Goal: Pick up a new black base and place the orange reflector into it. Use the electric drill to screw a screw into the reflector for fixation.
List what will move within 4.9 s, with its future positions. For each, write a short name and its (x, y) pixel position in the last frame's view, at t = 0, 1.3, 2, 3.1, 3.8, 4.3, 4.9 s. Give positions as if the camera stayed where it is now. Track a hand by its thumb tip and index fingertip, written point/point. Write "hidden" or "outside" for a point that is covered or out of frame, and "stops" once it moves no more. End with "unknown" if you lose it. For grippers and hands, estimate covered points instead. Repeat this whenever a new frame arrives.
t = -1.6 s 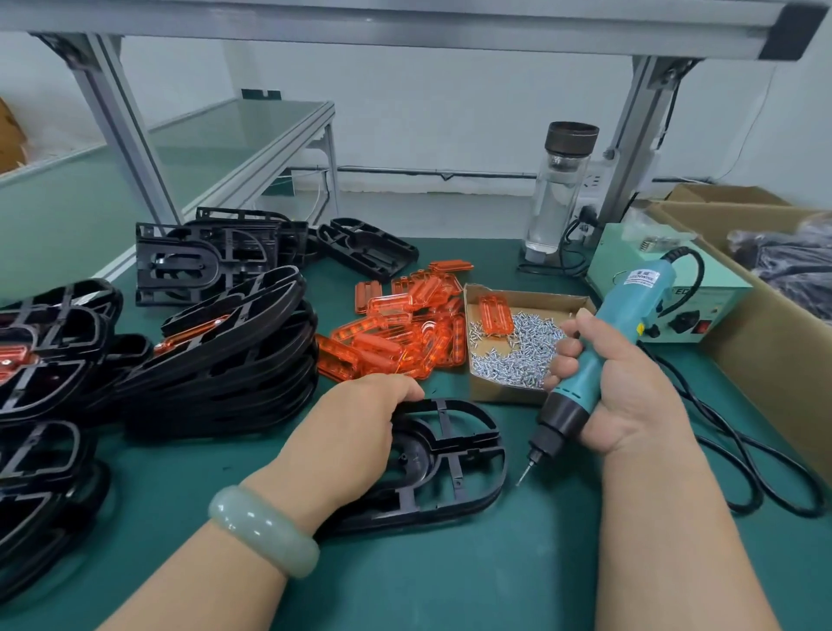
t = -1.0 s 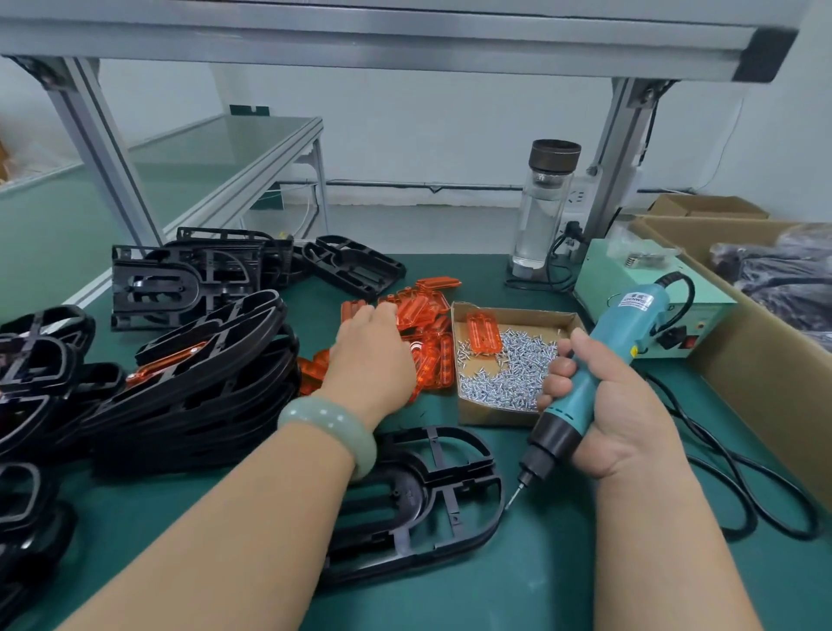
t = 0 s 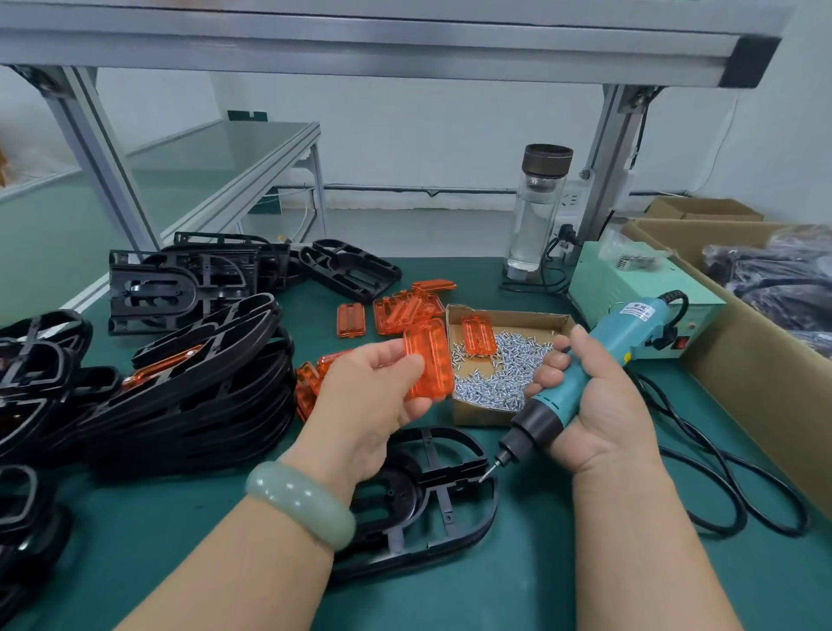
black plastic pedal base: (400, 505) (400, 505) (400, 505) (400, 505) (400, 505) (413, 496) (442, 497)
orange reflector: (428, 360) (420, 405) (392, 424) (364, 500) (365, 501) (385, 488) (402, 487)
teal electric screwdriver: (589, 375) (564, 378) (564, 377) (562, 377) (560, 378) (559, 377) (570, 377)
left hand: (418, 358)/(420, 342) (429, 441)/(409, 350) (371, 425)/(375, 406) (352, 457)/(365, 455) (347, 480)/(367, 473) (369, 469)/(389, 463) (461, 359)/(483, 346)
right hand: (565, 322)/(562, 340) (543, 324)/(537, 340) (541, 324)/(536, 341) (539, 325)/(536, 342) (539, 324)/(534, 342) (539, 324)/(532, 341) (557, 322)/(545, 336)

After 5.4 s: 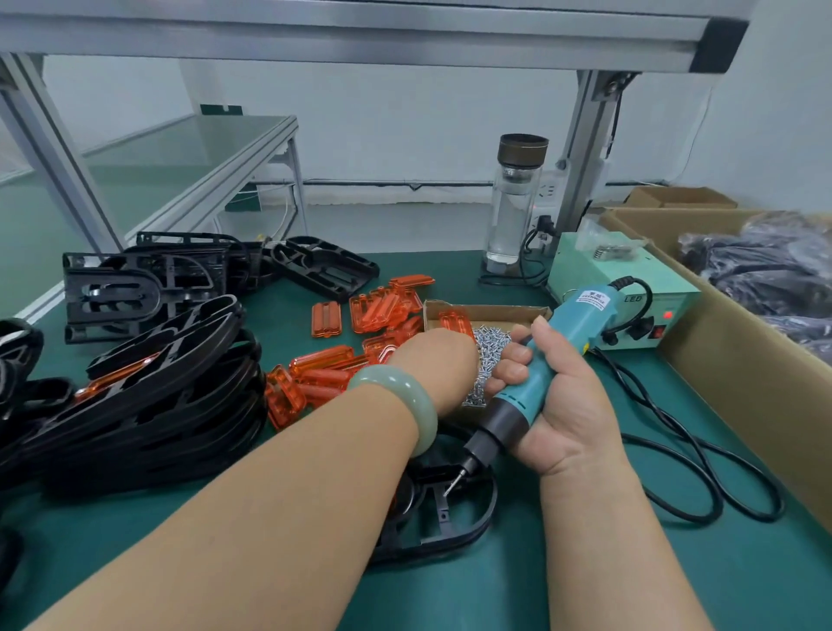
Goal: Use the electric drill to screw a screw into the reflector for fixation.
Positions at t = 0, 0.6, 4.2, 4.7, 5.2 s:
teal electric screwdriver: (543, 372) (544, 372) hidden hidden (566, 367)
small silver screw: hidden hidden (364, 433) (372, 430) (389, 435)
left hand: (452, 366)/(459, 375) (471, 340)/(474, 353) (363, 429)/(369, 444) (365, 432)/(371, 438) (354, 449)/(358, 436)

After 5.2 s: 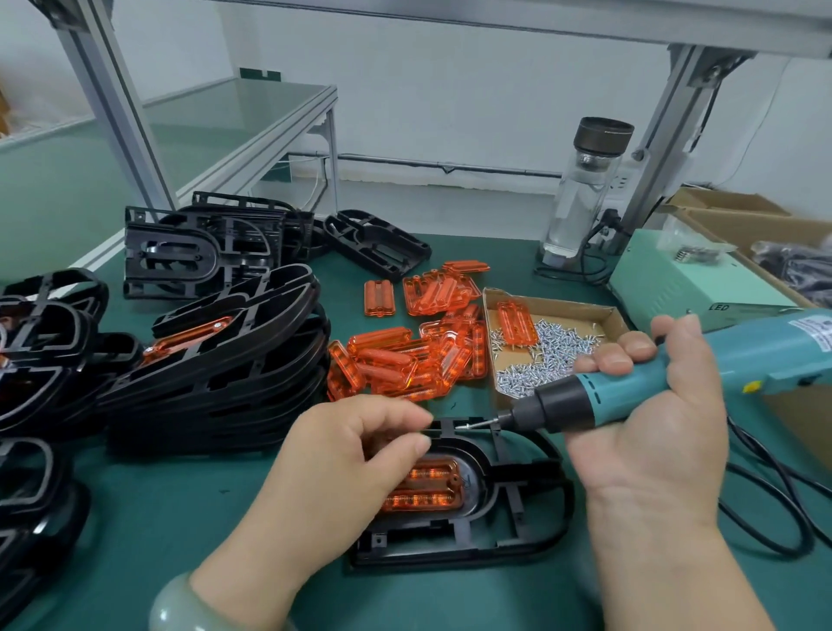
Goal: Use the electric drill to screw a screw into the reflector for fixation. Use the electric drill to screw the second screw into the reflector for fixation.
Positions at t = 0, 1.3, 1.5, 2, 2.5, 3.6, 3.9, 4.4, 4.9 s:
orange reflector: (421, 485) (446, 499) stops
teal electric screwdriver: (676, 376) (655, 336) (650, 336) (629, 318) (621, 312) (616, 314) (624, 320) (687, 333) (700, 356)
small silver screw: (463, 427) (473, 492) (471, 493) (464, 501) (457, 499) (457, 502) (462, 498) hidden hidden
left hand: (429, 438)/(438, 426) (445, 481)/(458, 469) (443, 482)/(457, 471) (445, 484)/(458, 469) (446, 478)/(460, 461) (447, 472)/(459, 458) (449, 473)/(460, 460) (459, 477)/(472, 460) (477, 489)/(467, 509)
right hand: (672, 315)/(664, 337) (576, 315)/(584, 327) (575, 316)/(582, 325) (524, 324)/(534, 314) (524, 335)/(533, 322) (504, 342)/(518, 337) (516, 338)/(527, 318) (553, 344)/(552, 309) (670, 318)/(661, 311)

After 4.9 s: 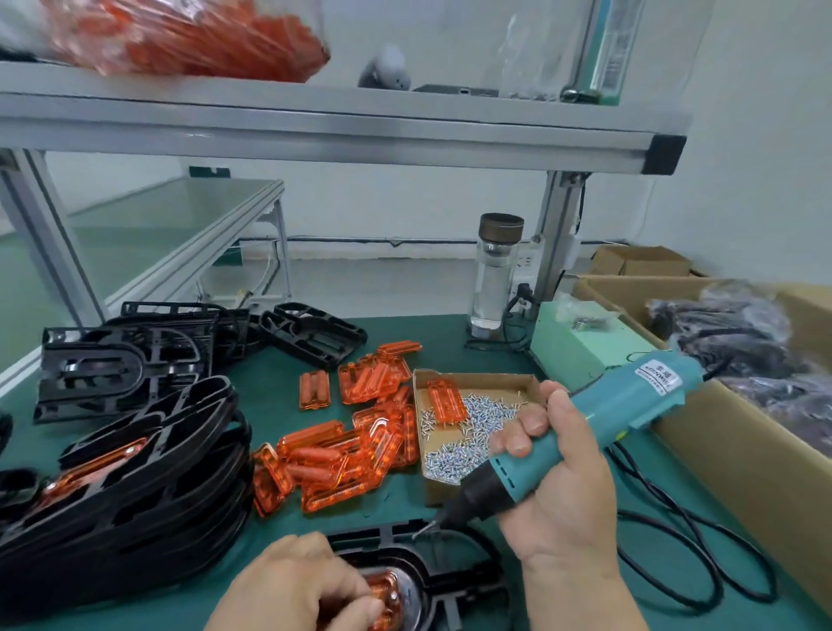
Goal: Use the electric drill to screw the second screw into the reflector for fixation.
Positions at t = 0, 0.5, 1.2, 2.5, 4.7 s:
orange reflector: (380, 601) (363, 612) stops
teal electric screwdriver: (577, 429) (579, 437) (574, 438) (561, 448) (539, 493)
left hand: (399, 594)/(391, 618) (399, 510)/(417, 516) (489, 449)/(482, 453) (409, 451)/(429, 433) (329, 582)/(360, 570)
right hand: (548, 398)/(543, 390) (542, 387)/(548, 397) (540, 389)/(546, 406) (542, 392)/(544, 407) (544, 446)/(532, 440)

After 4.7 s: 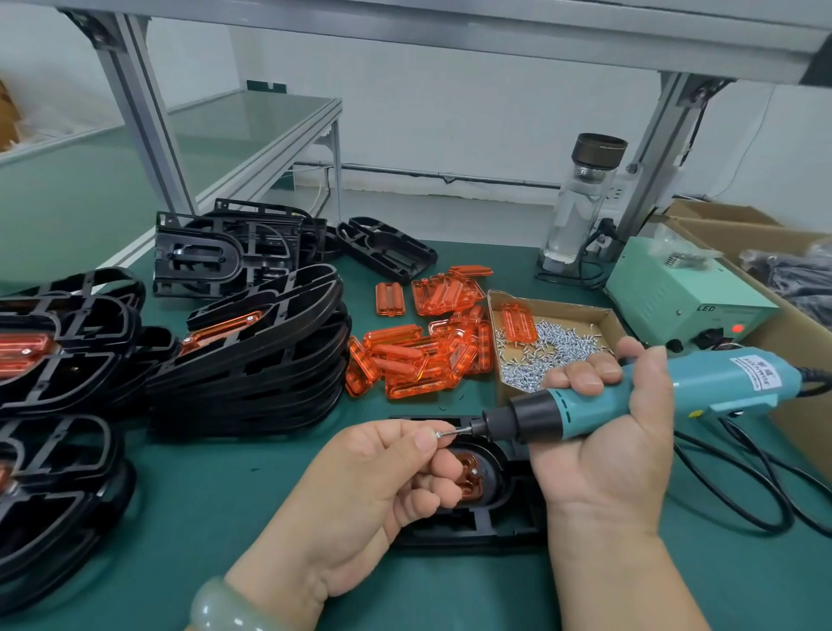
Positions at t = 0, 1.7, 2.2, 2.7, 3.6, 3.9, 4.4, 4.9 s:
teal electric screwdriver: (637, 396) hidden (642, 401) (653, 398) (582, 343) (571, 334) (551, 325) (500, 301)
small silver screw: (443, 435) (446, 433) (437, 432) (444, 435) (419, 472) (413, 472) (405, 479) (395, 485)
left hand: (436, 438)/(456, 438) (432, 437)/(449, 425) (413, 442)/(422, 422) (410, 471)/(411, 431) (425, 490)/(423, 440) stops

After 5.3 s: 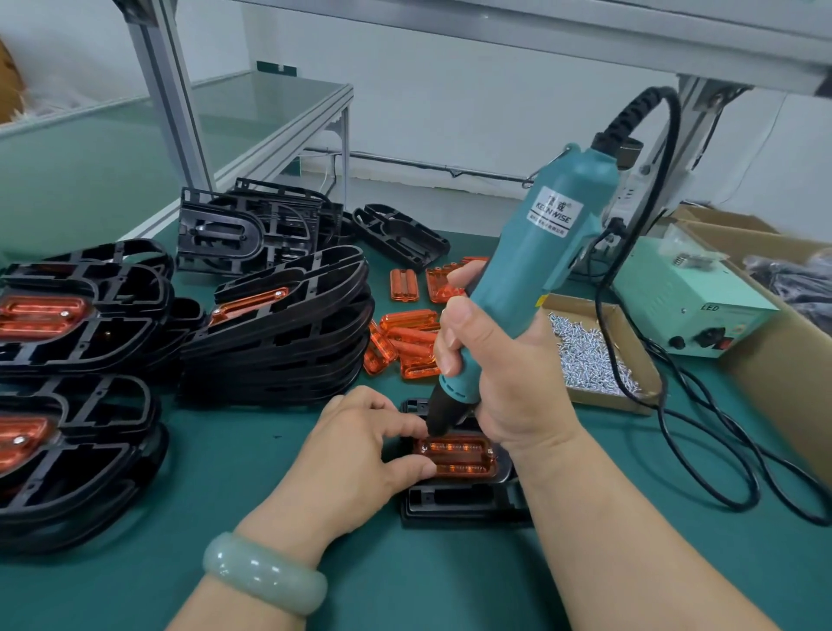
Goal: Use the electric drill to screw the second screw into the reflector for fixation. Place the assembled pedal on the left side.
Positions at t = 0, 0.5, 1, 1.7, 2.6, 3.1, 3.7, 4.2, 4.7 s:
black plastic pedal base: (473, 474) (473, 474) (473, 474) (473, 474) (473, 474) (509, 469) (388, 467) (270, 479) (250, 464)
orange reflector: (455, 457) (455, 457) (455, 457) (455, 457) (455, 457) (482, 445) (335, 476) (228, 480) (241, 461)
teal electric screwdriver: (524, 282) (517, 288) (528, 291) (535, 288) (635, 252) (669, 352) (647, 360) (627, 365) (629, 367)
left hand: (438, 456)/(438, 420) (442, 463)/(435, 422) (445, 462)/(433, 424) (444, 461)/(436, 421) (449, 467)/(447, 435) (532, 445)/(517, 381) (506, 500)/(525, 420) (402, 505)/(435, 419) (496, 364)/(504, 329)
right hand: (442, 299)/(449, 283) (429, 312)/(440, 293) (441, 318)/(453, 315) (450, 306)/(453, 287) (553, 238)/(558, 237) (717, 314)/(664, 314) (692, 324)/(646, 327) (662, 324)/(620, 331) (660, 327)/(619, 329)

